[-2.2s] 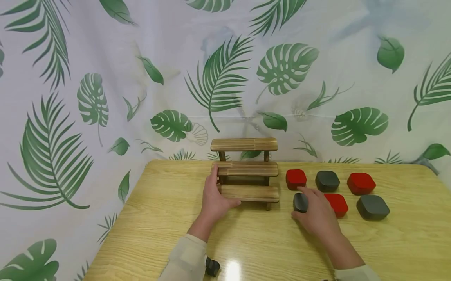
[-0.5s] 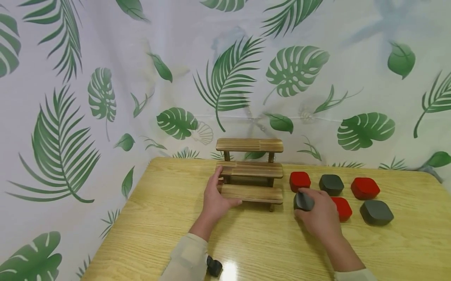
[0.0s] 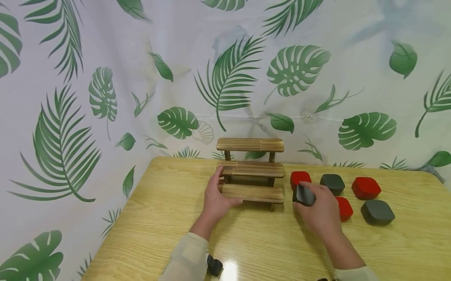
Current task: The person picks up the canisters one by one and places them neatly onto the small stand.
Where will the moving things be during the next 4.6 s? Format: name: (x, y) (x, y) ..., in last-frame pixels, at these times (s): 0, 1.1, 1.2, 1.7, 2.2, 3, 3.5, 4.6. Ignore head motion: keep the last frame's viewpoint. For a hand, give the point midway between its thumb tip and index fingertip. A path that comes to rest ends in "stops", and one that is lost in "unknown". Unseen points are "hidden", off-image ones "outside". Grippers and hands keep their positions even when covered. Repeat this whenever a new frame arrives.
dark gray canister: (304, 195) (301, 185) (300, 184) (295, 182) (291, 179) (284, 173) (280, 170) (274, 162)
right hand: (298, 188) (296, 178) (294, 178) (289, 176) (286, 173) (280, 167) (276, 164) (270, 158)

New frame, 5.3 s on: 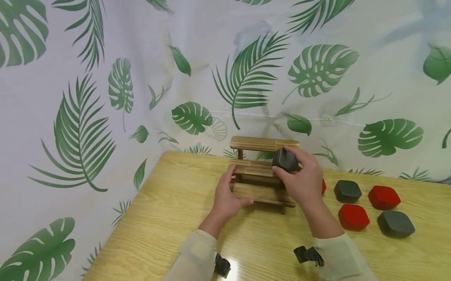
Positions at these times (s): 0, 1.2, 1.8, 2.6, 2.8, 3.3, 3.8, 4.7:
dark gray canister: (285, 160) (277, 155) (275, 153) (270, 150) (267, 149) (264, 147) (261, 145) (254, 142)
right hand: (282, 156) (273, 151) (271, 149) (267, 147) (265, 146) (261, 144) (258, 143) (251, 140)

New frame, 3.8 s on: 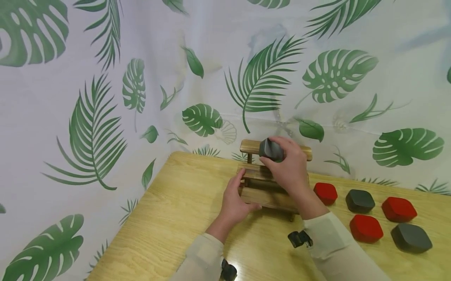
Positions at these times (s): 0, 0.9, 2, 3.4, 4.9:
dark gray canister: (271, 150) (265, 146) (260, 141) stops
right hand: (268, 147) (261, 144) (256, 140) (256, 140) (265, 144)

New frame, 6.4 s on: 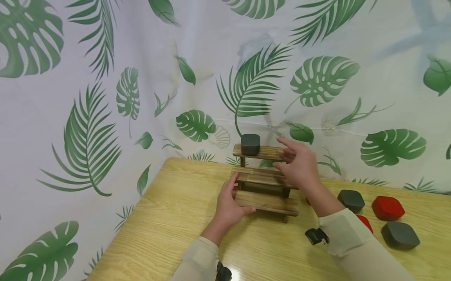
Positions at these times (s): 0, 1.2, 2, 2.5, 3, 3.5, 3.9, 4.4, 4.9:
right hand: (278, 150) (285, 152) (290, 153) (295, 152) (299, 155) (302, 160) (304, 162) (307, 167) (308, 171)

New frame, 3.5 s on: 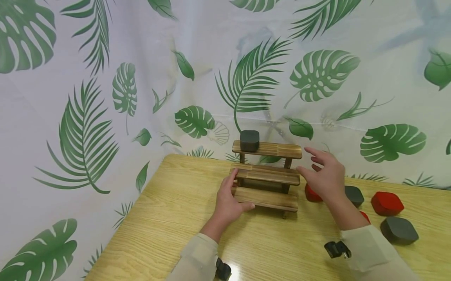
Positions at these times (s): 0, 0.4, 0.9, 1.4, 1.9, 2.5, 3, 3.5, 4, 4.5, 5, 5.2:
right hand: (302, 156) (303, 158) (306, 163) (307, 167) (308, 172) (310, 176) (308, 178) (307, 180) (307, 182) stops

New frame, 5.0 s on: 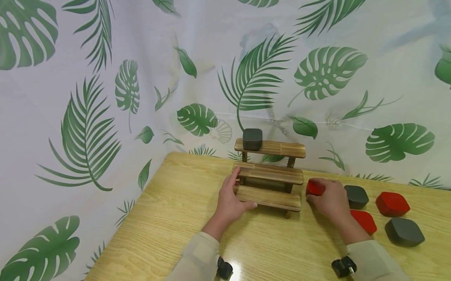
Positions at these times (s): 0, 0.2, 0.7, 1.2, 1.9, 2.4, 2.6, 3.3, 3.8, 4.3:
red canister: (316, 188) (316, 188) (316, 186) (318, 183) (321, 174) (322, 170) (322, 168) (322, 162) (320, 157) (320, 154)
right hand: (309, 184) (309, 184) (309, 182) (312, 179) (315, 170) (315, 165) (316, 163) (317, 156) (316, 151) (315, 148)

